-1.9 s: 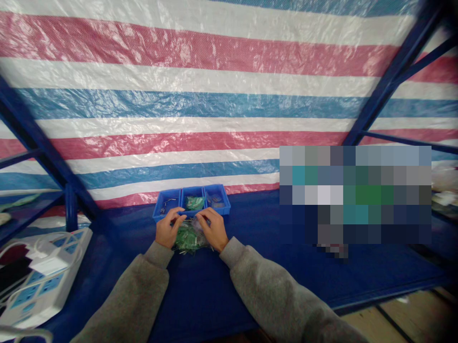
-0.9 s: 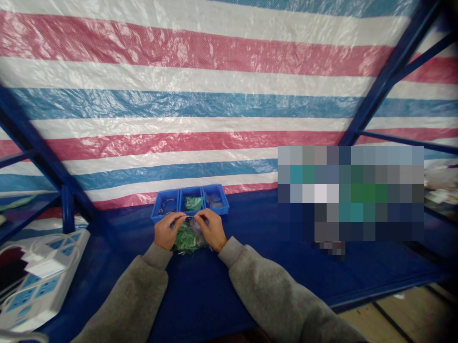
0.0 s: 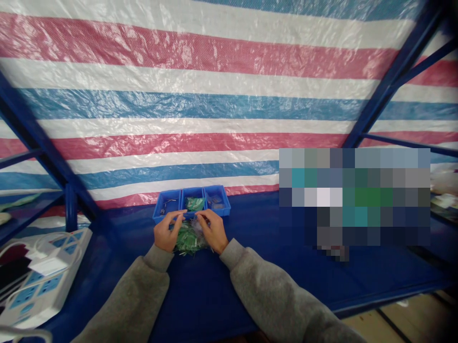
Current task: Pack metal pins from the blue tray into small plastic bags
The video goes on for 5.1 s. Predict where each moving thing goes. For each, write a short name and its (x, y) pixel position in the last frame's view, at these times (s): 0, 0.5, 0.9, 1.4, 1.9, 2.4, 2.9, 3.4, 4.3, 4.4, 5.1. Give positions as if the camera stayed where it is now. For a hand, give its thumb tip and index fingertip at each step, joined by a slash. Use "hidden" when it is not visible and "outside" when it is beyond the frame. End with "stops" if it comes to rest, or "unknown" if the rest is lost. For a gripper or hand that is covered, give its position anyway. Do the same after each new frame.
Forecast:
left hand: (182, 219)/(184, 214) (185, 219)/(185, 215) (183, 218)/(183, 214) (185, 220)/(184, 213) (187, 221)/(187, 229) (189, 223)/(190, 222) (188, 221)/(188, 223) (181, 217)/(180, 219) (187, 221)/(187, 216) stops
right hand: (200, 217)/(194, 216) (201, 216)/(195, 217) (200, 217)/(195, 217) (193, 223)/(192, 225) (196, 220)/(193, 218) (198, 217)/(197, 224) (197, 220)/(194, 222) (201, 216)/(196, 221) (195, 223)/(191, 224) (194, 224)/(191, 225) (198, 220)/(194, 221)

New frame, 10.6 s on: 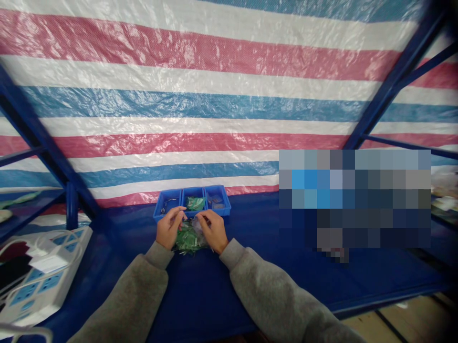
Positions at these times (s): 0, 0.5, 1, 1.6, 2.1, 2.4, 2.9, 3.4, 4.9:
bunch of metal pins: (181, 214) (183, 216) (185, 218) (171, 208) hidden hidden hidden hidden hidden
right hand: (200, 216)/(196, 219) (200, 217)/(195, 215) (196, 220)/(195, 223) (197, 222)/(199, 223) (195, 232)/(199, 229) (199, 227)/(199, 229) (199, 229)/(200, 229) (199, 221)/(199, 223) (201, 216)/(199, 216)

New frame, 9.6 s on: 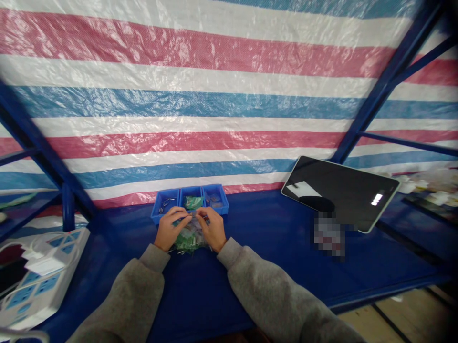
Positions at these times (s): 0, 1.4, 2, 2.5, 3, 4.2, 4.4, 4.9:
small clear plastic bag: (192, 218) (191, 218) (191, 219) (189, 223) (208, 208) (214, 201) stops
right hand: (199, 216)/(196, 213) (197, 217)/(195, 218) (196, 218)/(193, 219) (192, 221)/(195, 226) (205, 210)/(203, 208) (199, 215)/(196, 216) stops

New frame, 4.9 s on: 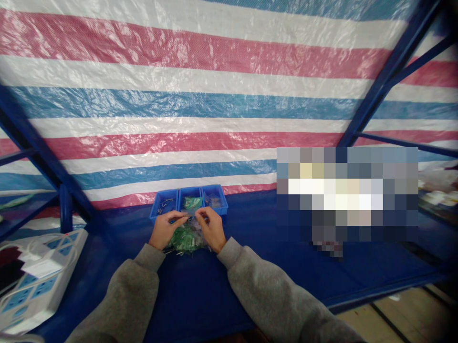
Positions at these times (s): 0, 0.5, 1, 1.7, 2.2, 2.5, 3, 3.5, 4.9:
left hand: (187, 219)/(187, 217) (188, 220)/(188, 221) (187, 219)/(186, 216) (189, 221)/(189, 218) (187, 218)/(186, 213) (187, 219)/(188, 220) (186, 217)/(188, 219) (186, 215)/(182, 205) (184, 214)/(188, 214)

